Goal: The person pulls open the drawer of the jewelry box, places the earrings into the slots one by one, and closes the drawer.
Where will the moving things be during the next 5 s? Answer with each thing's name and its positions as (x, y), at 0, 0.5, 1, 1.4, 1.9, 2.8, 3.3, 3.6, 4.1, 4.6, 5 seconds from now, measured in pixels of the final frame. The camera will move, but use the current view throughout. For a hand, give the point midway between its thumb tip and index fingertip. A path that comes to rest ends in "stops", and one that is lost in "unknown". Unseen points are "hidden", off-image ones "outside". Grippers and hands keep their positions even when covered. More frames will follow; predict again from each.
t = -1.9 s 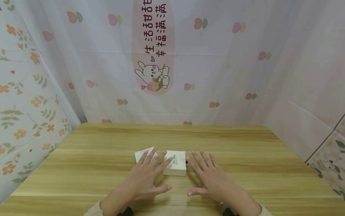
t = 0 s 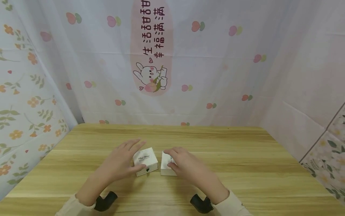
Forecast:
white jewelry box with script lettering: (146, 161) (146, 161) (144, 160) (144, 160) (145, 160) (145, 160) (146, 163) (145, 165) (143, 172) (144, 177) (145, 178)
white jewelry box with script lettering: (168, 164) (168, 164) (168, 164) (168, 164) (179, 158) stops
left hand: (147, 155) (142, 153) (143, 156) (145, 159) (145, 160) (143, 162) (143, 165) (143, 168) (141, 176) (141, 183) (141, 185)
right hand: (168, 160) (153, 161) (150, 164) (151, 166) (155, 166) (155, 167) (157, 171) (157, 173) (154, 178) (156, 184) (153, 192)

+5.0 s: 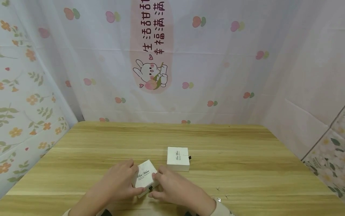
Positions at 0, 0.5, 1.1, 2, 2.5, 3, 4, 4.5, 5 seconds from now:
white jewelry box with script lettering: (145, 176) (146, 177) (147, 179) (149, 185) (149, 186) (149, 186) stops
left hand: (141, 183) (143, 188) (147, 189) (154, 182) (156, 184) (156, 185) (157, 185) (161, 184) (162, 185)
right hand: (153, 190) (153, 193) (155, 192) (156, 192) (156, 191) (154, 191) (163, 188) stops

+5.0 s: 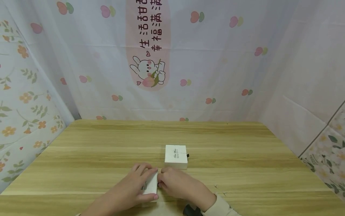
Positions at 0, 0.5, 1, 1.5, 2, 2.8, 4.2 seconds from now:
right hand: (161, 187) (162, 186) (164, 185) (167, 186) (172, 186) (165, 176) (162, 185)

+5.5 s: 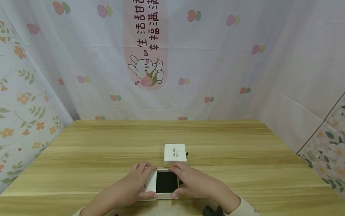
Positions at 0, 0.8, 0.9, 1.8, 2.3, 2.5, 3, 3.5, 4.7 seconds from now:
left hand: (161, 182) (161, 182) (161, 182) (160, 181) (161, 181) (163, 181) (168, 182) stops

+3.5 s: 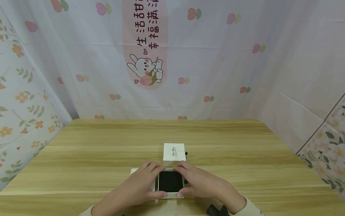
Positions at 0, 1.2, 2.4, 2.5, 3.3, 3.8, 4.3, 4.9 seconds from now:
small silver star earring: hidden hidden (213, 183) (213, 183) (214, 183) (213, 183) (213, 181) (204, 173)
right hand: (176, 182) (177, 182) (217, 182) (219, 183) (220, 184) (219, 183) (220, 179) (210, 175)

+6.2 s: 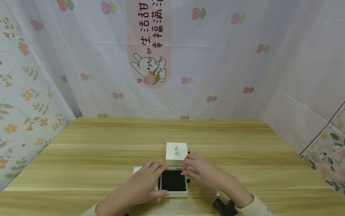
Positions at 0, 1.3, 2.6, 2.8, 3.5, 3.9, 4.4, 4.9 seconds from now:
small silver star earring: (182, 174) (169, 177) stops
right hand: (185, 174) (172, 178) (172, 177) stops

